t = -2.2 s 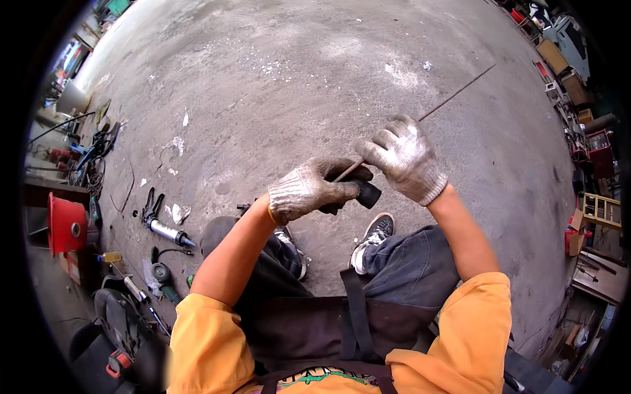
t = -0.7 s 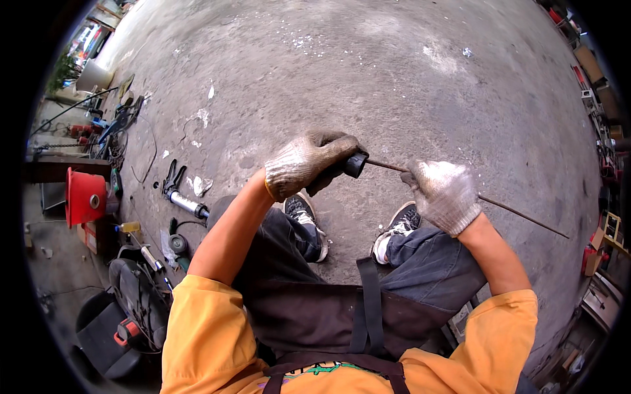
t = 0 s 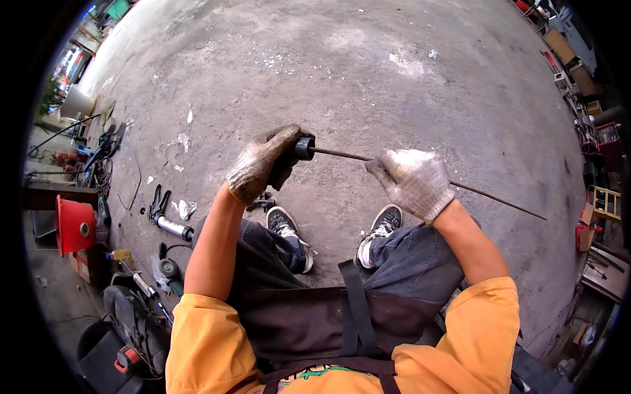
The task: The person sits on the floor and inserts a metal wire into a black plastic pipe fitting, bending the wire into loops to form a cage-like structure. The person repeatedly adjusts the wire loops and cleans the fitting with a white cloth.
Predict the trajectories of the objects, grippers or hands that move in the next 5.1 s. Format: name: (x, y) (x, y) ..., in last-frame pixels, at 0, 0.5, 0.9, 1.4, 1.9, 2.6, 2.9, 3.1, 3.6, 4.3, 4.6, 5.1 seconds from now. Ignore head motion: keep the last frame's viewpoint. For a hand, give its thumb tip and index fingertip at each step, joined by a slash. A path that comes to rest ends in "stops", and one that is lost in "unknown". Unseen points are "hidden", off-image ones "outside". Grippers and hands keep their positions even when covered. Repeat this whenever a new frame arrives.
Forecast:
black plastic pipe fitting: (296, 151) (312, 181) (306, 160) (316, 183) (318, 190) (306, 176) (316, 207) (306, 202) (278, 249) (317, 279) (312, 258) (268, 199)
long rusty metal rod: (434, 177) (423, 196) (425, 187) (436, 190) (429, 198) (429, 184) (429, 208) (420, 189) (407, 197) (401, 209) (402, 206) (409, 184)
left hand: (295, 125)/(301, 148) (320, 162)/(322, 173) (308, 139)/(313, 159) (321, 164)/(324, 180) (324, 173)/(328, 183) (307, 152)/(311, 178) (325, 184)/(318, 207) (310, 178)/(311, 202) (265, 225)/(291, 237) (311, 258)/(329, 276) (290, 238)/(325, 250) (251, 184)/(277, 184)
right hand: (370, 170)/(389, 169) (375, 194)/(376, 194) (356, 182)/(373, 179) (371, 186)/(383, 186) (362, 196)/(378, 197) (362, 183)/(376, 180) (367, 212)/(378, 208) (362, 200)/(368, 197) (403, 217)/(395, 194) (396, 229)/(391, 211) (392, 223)/(392, 210) (363, 190)/(371, 185)

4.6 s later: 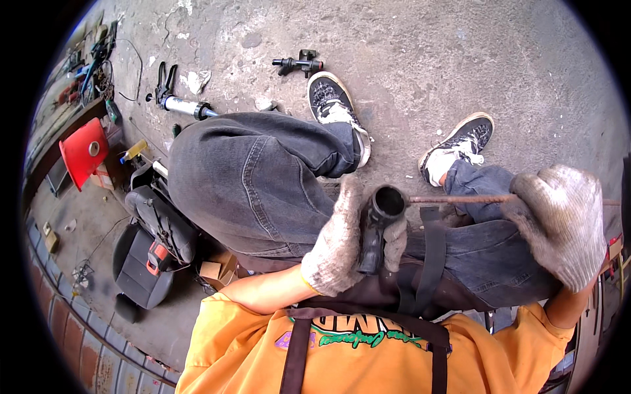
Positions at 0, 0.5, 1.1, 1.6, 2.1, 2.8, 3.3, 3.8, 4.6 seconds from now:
black plastic pipe fitting: (380, 222) (309, 113) (304, 122) (306, 89) (285, 95) (206, 56) (216, 63) (263, 29) (206, 31)
long rusty metal rod: (542, 200) (581, 212) (558, 215) (559, 227) (549, 229) (563, 242) (551, 265) (558, 254) (551, 246)
left hand: (348, 174)/(404, 208) (262, 83)/(333, 77) (224, 103)/(276, 36) (228, 38)/(260, 76) (209, 59)/(242, 85) (152, 66)/(164, 70) (163, 57)/(176, 53) (176, 34)/(215, 0) (141, 57)/(163, 29)
right hand: (516, 212)/(526, 192) (527, 173)/(537, 161) (504, 165)/(522, 164) (465, 148)/(495, 154) (459, 138)/(482, 147) (493, 159)/(517, 166) (474, 192)/(509, 207) (476, 132)/(509, 151) (436, 102)/(476, 121)

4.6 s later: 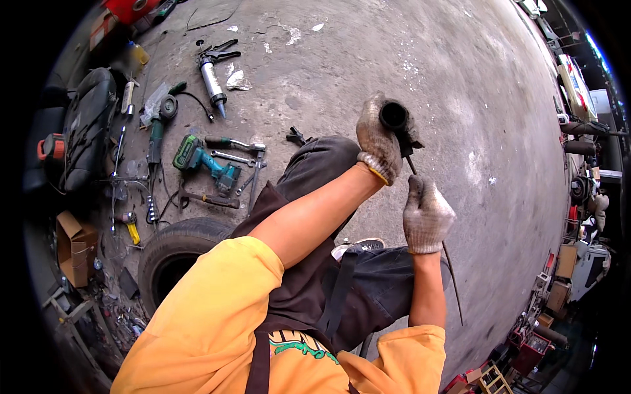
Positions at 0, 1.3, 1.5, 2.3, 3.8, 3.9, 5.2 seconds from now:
black plastic pipe fitting: (397, 123) (395, 125) (395, 129) (376, 100) (398, 211) (397, 217) (347, 254)
long rusty metal rod: (439, 231) (433, 225) (432, 227) (453, 228) (467, 274) (463, 278) (429, 293)
left hand: (372, 90)/(395, 108) (372, 93)/(394, 109) (368, 94)/(392, 113) (361, 63)/(377, 80) (411, 232)/(395, 222) (398, 242)/(389, 225) (349, 278)/(337, 252)
right hand: (414, 178)/(419, 189) (411, 177)/(414, 182) (414, 180)/(416, 184) (437, 195)/(438, 197) (428, 236)/(431, 238) (425, 240)/(427, 242) (382, 282)/(384, 275)

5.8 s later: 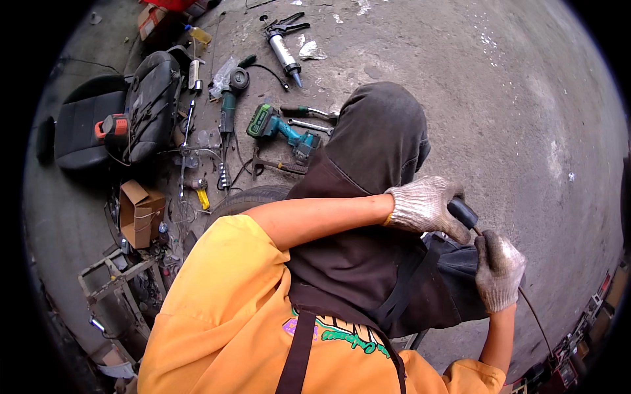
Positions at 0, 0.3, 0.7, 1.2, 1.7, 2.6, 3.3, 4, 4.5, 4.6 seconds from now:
black plastic pipe fitting: (460, 212) (477, 209) (464, 223) (479, 196) (334, 133) (231, 155) (242, 179) (240, 156) (215, 150) (199, 148)
long rusty metal rod: (515, 281) (527, 286) (525, 285) (539, 259) (487, 168) (242, 182) (253, 187) (257, 165) stops
left hand: (463, 242)/(453, 213) (481, 241)/(471, 214) (463, 254)/(458, 224) (484, 231)/(472, 199) (344, 129)/(360, 148) (224, 146)/(237, 153) (245, 174)/(241, 177) (242, 153)/(242, 158) (217, 146)/(217, 150) (199, 143)/(201, 149)
right hand: (482, 242)/(485, 237) (503, 247)/(503, 243) (495, 252)/(494, 247) (510, 226)/(509, 220) (471, 178)/(453, 157) (292, 196)/(277, 177) (355, 148)/(335, 128) (366, 137)/(350, 124) (374, 130)/(359, 119) (372, 127)/(359, 116)

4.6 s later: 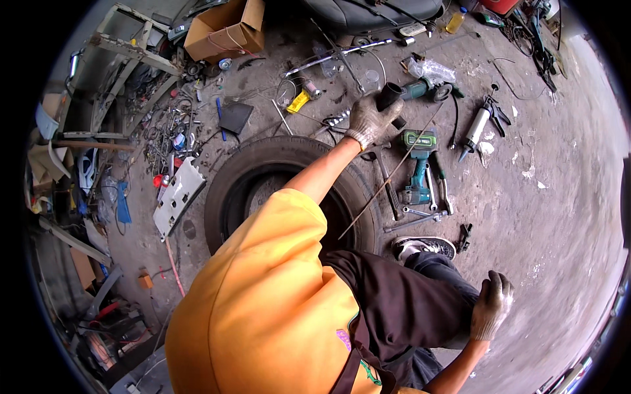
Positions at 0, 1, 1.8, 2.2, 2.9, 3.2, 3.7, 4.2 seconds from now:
black plastic pipe fitting: (390, 101) (473, 329) (375, 122) (388, 67) outside (508, 106) (550, 263) (512, 367)
bundle of looped metal wire: (360, 94) (436, 239) (433, 203) (429, 152) (435, 1) (522, 74) (576, 209) (515, 392)
left hand: (401, 105)/(387, 101) (460, 340)/(473, 319) (369, 112)/(385, 120) (380, 46)/(388, 48) outside (514, 87)/(517, 58) (559, 270)/(561, 261) (514, 376)/(513, 372)
right hand: (489, 283)/(494, 273) (527, 260)/(516, 236) (518, 353)/(519, 333) (512, 360)/(517, 340) (495, 250)/(489, 230) (376, 160)/(387, 140) (552, 369)/(568, 359) (533, 388)/(538, 378)

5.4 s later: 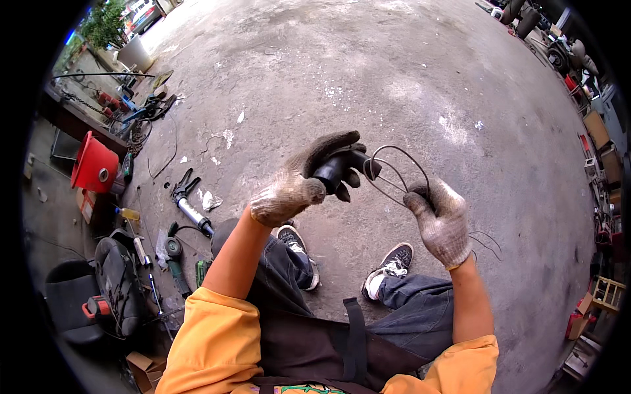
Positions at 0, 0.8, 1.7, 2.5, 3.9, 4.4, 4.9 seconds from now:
black plastic pipe fitting: (342, 167) (310, 202) (307, 194) (319, 208) (319, 221) (296, 174) (301, 171)
bundle of looped metal wire: (424, 202) (374, 218) (363, 208) (375, 216) (374, 216) (361, 232) (360, 236)
left hand: (339, 178)/(356, 138) (319, 177)/(323, 194) (300, 159)/(318, 175) (324, 181)/(330, 201) (333, 187)/(332, 209) (287, 144)/(297, 159) (286, 141)/(308, 148)
right hand: (410, 200)/(413, 196) (360, 215)/(360, 211) (349, 197)/(344, 190) (348, 217)/(340, 212) (349, 212)/(355, 221) (341, 223)/(345, 216) (331, 215)/(331, 210)

